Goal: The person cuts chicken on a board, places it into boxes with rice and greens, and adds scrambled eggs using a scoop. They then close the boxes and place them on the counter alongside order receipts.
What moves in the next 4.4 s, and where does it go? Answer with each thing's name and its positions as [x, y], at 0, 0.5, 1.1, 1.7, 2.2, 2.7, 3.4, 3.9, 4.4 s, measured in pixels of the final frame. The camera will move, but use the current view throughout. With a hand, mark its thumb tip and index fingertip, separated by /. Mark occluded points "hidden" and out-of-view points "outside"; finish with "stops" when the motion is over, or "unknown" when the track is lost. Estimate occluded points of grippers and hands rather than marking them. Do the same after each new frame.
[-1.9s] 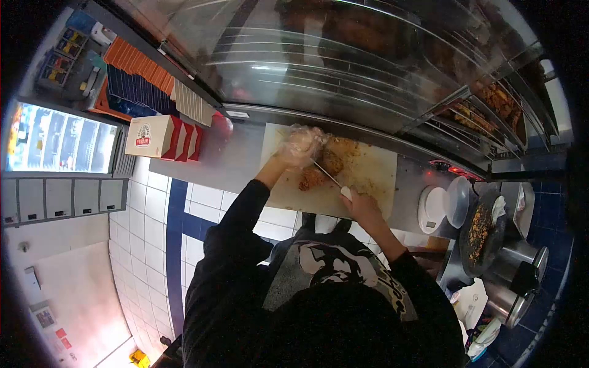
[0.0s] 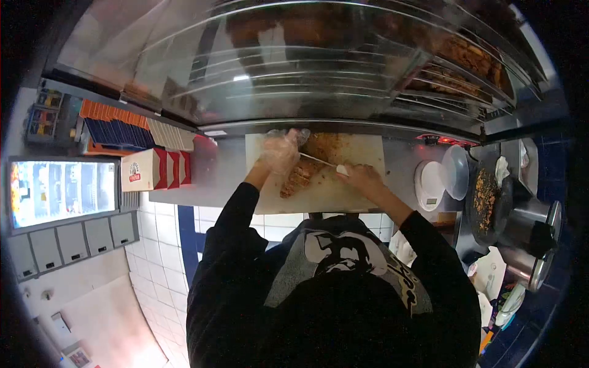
white-handled knife: [324, 163] [330, 157] [322, 159] [351, 171] [335, 153] [336, 153] [343, 150] stops
sliced chicken cutlet: [300, 175] [304, 171] [300, 172] [312, 169] [323, 177] [288, 155] [313, 197] [381, 204] [474, 339]
left hand: [294, 148]/[291, 135] [293, 142]/[297, 129] [294, 142]/[292, 137] [312, 189]/[320, 163] [317, 208]/[337, 166] [296, 163]/[305, 148] [331, 199]/[331, 182] [396, 209]/[394, 195] [470, 341]/[475, 330]
right hand: [337, 173]/[346, 166] [352, 173]/[359, 161] [341, 169]/[349, 161] [374, 198]/[378, 186] [363, 191]/[371, 184] [363, 195]/[370, 183] [348, 334]/[356, 331] [339, 338]/[343, 337] [342, 342]/[342, 341]

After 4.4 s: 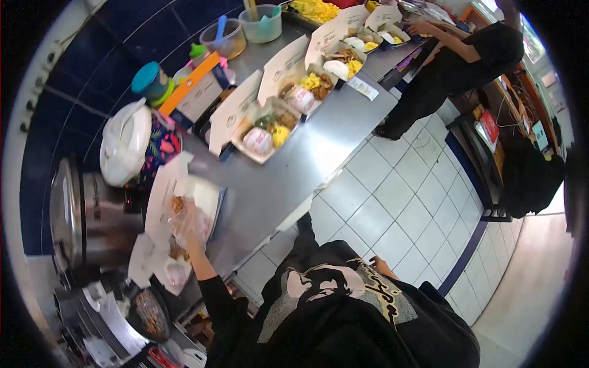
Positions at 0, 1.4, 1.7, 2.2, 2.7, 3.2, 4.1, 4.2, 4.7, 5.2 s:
sliced chicken cutlet: [178, 204] [204, 191] [222, 190] [241, 170] stops
meal box with rice and sliced chicken: [189, 204] [193, 207] [208, 201] [223, 184] stops
meal box with rice and chicken pieces: [168, 265] [172, 267] [179, 260] [195, 231] [189, 233] stops
left hand: [188, 197]/[179, 197] [186, 243]/[176, 242] [199, 238]/[190, 234] [213, 242]/[196, 240] outside outside outside outside [247, 366]/[231, 366] [215, 295]/[208, 277]
right hand: [369, 262]/[369, 257] [215, 184]/[216, 177] [237, 190]/[236, 182] [274, 214]/[272, 207] [269, 344]/[268, 344] unknown

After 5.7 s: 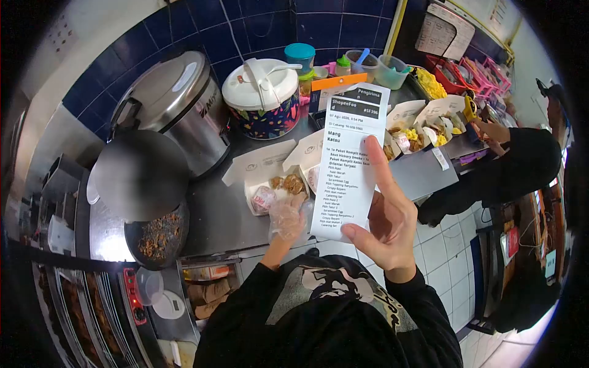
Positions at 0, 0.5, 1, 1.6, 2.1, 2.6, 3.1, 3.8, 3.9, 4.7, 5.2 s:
orange Mang Katsu meal box: [434, 127] [434, 127] [434, 127] [434, 127] [434, 127] [437, 124] [436, 127] [451, 125] [452, 128] [446, 135] [451, 125]
printed order receipt: [349, 164] [335, 151] [344, 146] [327, 210] stops
left hand: [303, 206]/[303, 191] [313, 206]/[315, 195] [315, 202]/[318, 192] [310, 188]/[314, 184] [328, 180]/[326, 173] [393, 152]/[392, 146] [423, 117]/[419, 110] [440, 126]/[438, 116] [438, 128]/[437, 119] [442, 139]/[435, 123] [432, 133]/[430, 120]
right hand: [352, 225]/[372, 140] [335, 208]/[357, 130] [340, 206]/[364, 131] [331, 211]/[331, 203] [379, 167]/[377, 160] [433, 141]/[439, 138] [445, 109]/[445, 101] [461, 123]/[454, 120] [463, 126]/[457, 123] [449, 135]/[448, 124] [428, 129]/[427, 125]

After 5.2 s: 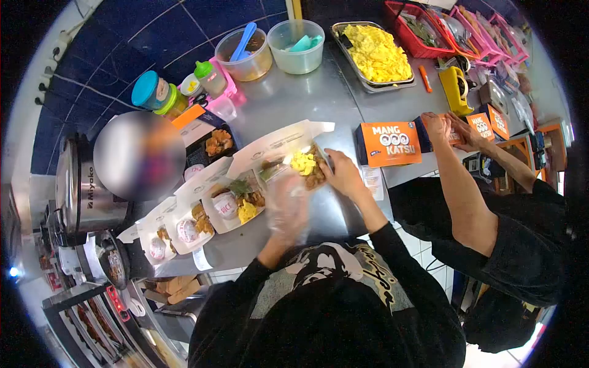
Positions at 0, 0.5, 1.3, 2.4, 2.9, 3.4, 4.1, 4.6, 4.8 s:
orange Mang Katsu meal box: [389, 144] [389, 144] [389, 144] [389, 144] [394, 144] [389, 145] [399, 133] [415, 121] [417, 117]
orange Mang Katsu meal box: [290, 166] [318, 181] [320, 192] [326, 196] [328, 200] [328, 200] [353, 157] [368, 134] [360, 134]
printed order receipt: [373, 183] [373, 183] [373, 183] [373, 183] [373, 183] [373, 183] [389, 174] [402, 163] [400, 161]
left hand: [305, 191]/[297, 173] [276, 170]/[274, 158] [290, 203]/[288, 180] [317, 221]/[326, 179] [385, 161]/[392, 126] [383, 168]/[392, 131] [343, 177]/[347, 139] [356, 167]/[352, 125] [287, 198]/[274, 182]
right hand: [329, 159]/[332, 148] [357, 153]/[361, 140] [356, 194]/[349, 176] [366, 189]/[359, 166] [416, 160]/[400, 123] [408, 163]/[397, 131] [405, 150]/[398, 131] [417, 139]/[416, 114] [309, 175]/[311, 164]

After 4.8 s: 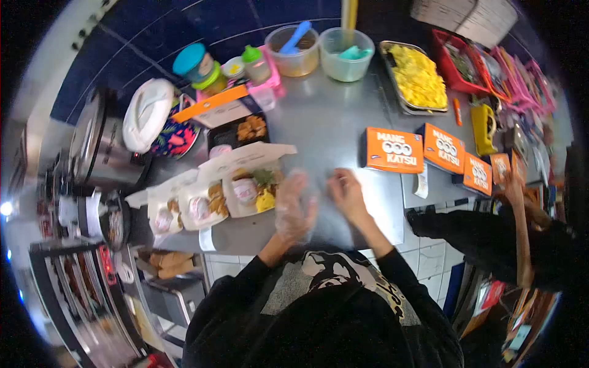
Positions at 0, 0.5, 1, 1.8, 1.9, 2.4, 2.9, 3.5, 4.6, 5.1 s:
sliced chicken cutlet: [217, 200] [217, 200] [217, 200] [217, 200] [217, 200] [217, 200] [217, 200] [220, 201] [357, 160] [353, 153]
meal box with rice and sliced chicken: [204, 202] [204, 202] [204, 202] [204, 202] [204, 202] [204, 202] [204, 202] [206, 201] [339, 159] [335, 162]
meal box with rice and chicken pieces: [166, 213] [166, 213] [166, 213] [166, 213] [166, 213] [166, 213] [166, 213] [165, 213] [268, 178] [267, 181]
orange Mang Katsu meal box: [252, 187] [300, 194] [311, 200] [317, 208] [317, 209] [317, 210] [419, 161] [456, 140] stops
printed order receipt: [207, 239] [207, 239] [207, 239] [207, 239] [207, 239] [207, 239] [207, 239] [207, 239] [336, 211] [341, 206]
left hand: [315, 194]/[307, 176] [252, 177]/[245, 168] [271, 202]/[273, 188] [304, 215]/[292, 184] [307, 225]/[303, 187] [301, 234]/[314, 195] [344, 207]/[334, 171] [184, 213]/[178, 212] [312, 179]/[308, 174] [310, 176]/[306, 174]
right hand: [338, 178]/[341, 168] [342, 177]/[350, 157] [346, 172]/[341, 163] [338, 221]/[327, 191] [340, 225]/[321, 190] [338, 233]/[317, 194] [428, 188]/[433, 145] [268, 226]/[261, 212] [332, 221]/[336, 202] [376, 159]/[372, 145]

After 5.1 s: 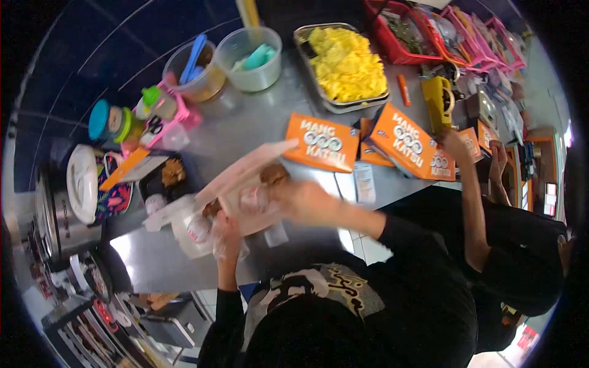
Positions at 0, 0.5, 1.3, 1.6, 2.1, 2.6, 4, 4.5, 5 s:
packets of greens: hidden hidden [440, 43] [283, 182] [231, 204] [193, 221] stops
black egg scoop: [307, 50] [307, 50] [307, 50] [307, 50] [307, 50] [304, 42] [340, 92] [353, 94] [339, 106]
left hand: [233, 216]/[229, 213] [233, 215]/[228, 214] [249, 214]/[234, 205] [259, 212]/[240, 199] [209, 233]/[191, 229] [227, 240]/[210, 237] [336, 103]/[335, 104] [339, 105]/[337, 108] [251, 229]/[241, 215]
right hand: [287, 197]/[281, 180] [424, 67]/[433, 63] [437, 49]/[437, 48] [268, 175]/[256, 166] [164, 232]/[149, 211] [292, 40]/[297, 35] [354, 96]/[351, 93] [355, 88]/[354, 91] [357, 122]/[355, 126]

